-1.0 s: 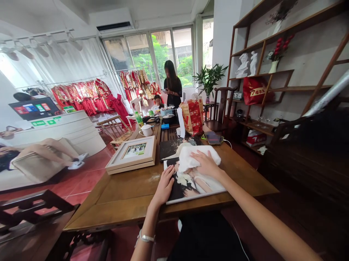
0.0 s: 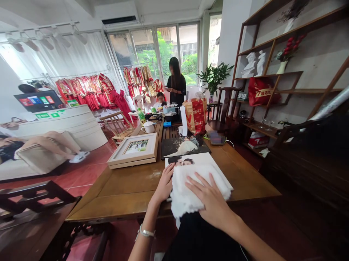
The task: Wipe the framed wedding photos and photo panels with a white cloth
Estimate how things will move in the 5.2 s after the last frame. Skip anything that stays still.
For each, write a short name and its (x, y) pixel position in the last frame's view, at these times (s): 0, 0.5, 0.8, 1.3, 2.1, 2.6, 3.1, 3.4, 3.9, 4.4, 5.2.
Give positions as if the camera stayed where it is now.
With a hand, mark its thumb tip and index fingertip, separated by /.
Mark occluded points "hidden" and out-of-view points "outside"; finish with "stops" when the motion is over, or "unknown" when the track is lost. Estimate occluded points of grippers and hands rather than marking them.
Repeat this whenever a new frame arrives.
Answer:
white cloth: (198, 189) (204, 158) (199, 193) (203, 159) (206, 158) (217, 191) (202, 179) (219, 190) (204, 165) (213, 164) (214, 168)
right hand: (203, 206)/(184, 185) (205, 169)/(195, 158) (201, 213)/(184, 188) (200, 170)/(192, 160) (207, 167)/(195, 156) (227, 206)/(202, 187) (207, 195)/(189, 175) (224, 207)/(205, 186) (204, 178)/(193, 163) (209, 175)/(203, 162) (208, 180)/(203, 165)

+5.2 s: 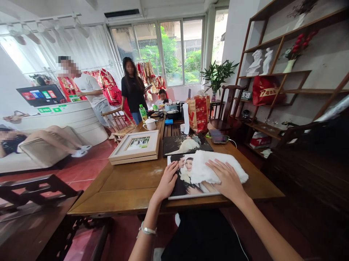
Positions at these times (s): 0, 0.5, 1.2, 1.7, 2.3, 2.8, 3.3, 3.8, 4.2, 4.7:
white cloth: (217, 167) (199, 173) (207, 157) (215, 175) (204, 190) (198, 166) (207, 174) (194, 159) (199, 188) (199, 174)
right hand: (210, 179)/(205, 164) (202, 188)/(187, 171) (208, 167)/(199, 156) (221, 190)/(203, 171) (217, 204)/(193, 188) (196, 181)/(187, 165) (213, 191)/(197, 173) (192, 169)/(184, 159) (194, 206)/(184, 183) (198, 190)/(186, 170)

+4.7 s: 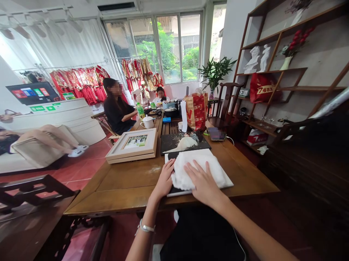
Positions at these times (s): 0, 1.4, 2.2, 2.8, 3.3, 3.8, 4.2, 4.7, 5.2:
white cloth: (197, 171) (205, 156) (212, 170) (197, 179) (197, 189) (194, 155) (192, 159) (205, 167) (202, 196)
right hand: (195, 188)/(184, 168) (209, 165)/(197, 154) (213, 182)/(201, 166) (197, 193)/(183, 174) (201, 208)/(179, 185) (195, 163)/(184, 155) (197, 169)/(182, 158) (204, 177)/(195, 164) (209, 215)/(186, 189)

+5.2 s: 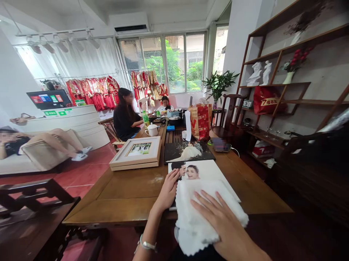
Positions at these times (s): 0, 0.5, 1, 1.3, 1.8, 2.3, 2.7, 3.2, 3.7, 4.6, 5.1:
white cloth: (207, 212) (208, 175) (219, 186) (207, 165) (218, 199) (206, 172) (222, 197) (206, 166) (220, 195) (216, 187) (202, 183)
right hand: (215, 235)/(190, 203) (212, 187)/(198, 171) (225, 196)/(210, 179) (210, 174)/(201, 162) (225, 211)/(208, 191) (209, 185)/(199, 169) (235, 213)/(212, 190) (212, 177)/(200, 164) (234, 212)/(210, 187) (229, 203)/(207, 180) (213, 200)/(194, 179)

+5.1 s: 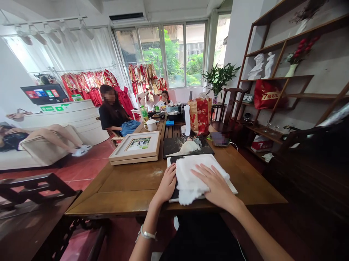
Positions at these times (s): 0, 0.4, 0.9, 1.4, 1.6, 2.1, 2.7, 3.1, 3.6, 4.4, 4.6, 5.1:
white cloth: (200, 176) (213, 177) (203, 183) (200, 162) (200, 170) (201, 186) (204, 178) (190, 154) (209, 161) (210, 161) (201, 173) (217, 171)
right hand: (210, 192)/(192, 172) (218, 188)/(205, 170) (210, 202)/(188, 181) (198, 173)/(188, 160) (194, 186)/(184, 168) (195, 202)/(183, 181) (206, 193)/(189, 175) (186, 163)/(177, 155) (208, 172)/(196, 160) (212, 171)/(200, 157) (207, 185)/(189, 169) (223, 181)/(204, 167)

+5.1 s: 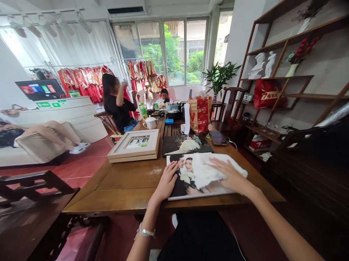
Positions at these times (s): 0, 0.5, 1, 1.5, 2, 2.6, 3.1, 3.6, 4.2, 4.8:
white cloth: (217, 170) (210, 192) (205, 158) (219, 193) (204, 159) (207, 174) (202, 164) (203, 169) (207, 192) (200, 187)
right hand: (223, 179)/(205, 165) (219, 206)/(196, 186) (209, 169)/(195, 156) (231, 208)/(204, 186) (209, 170)/(195, 156) (217, 188)/(196, 170) (206, 177)/(192, 162) (208, 181)/(192, 165) (213, 211)/(191, 185) (194, 206)/(180, 181)

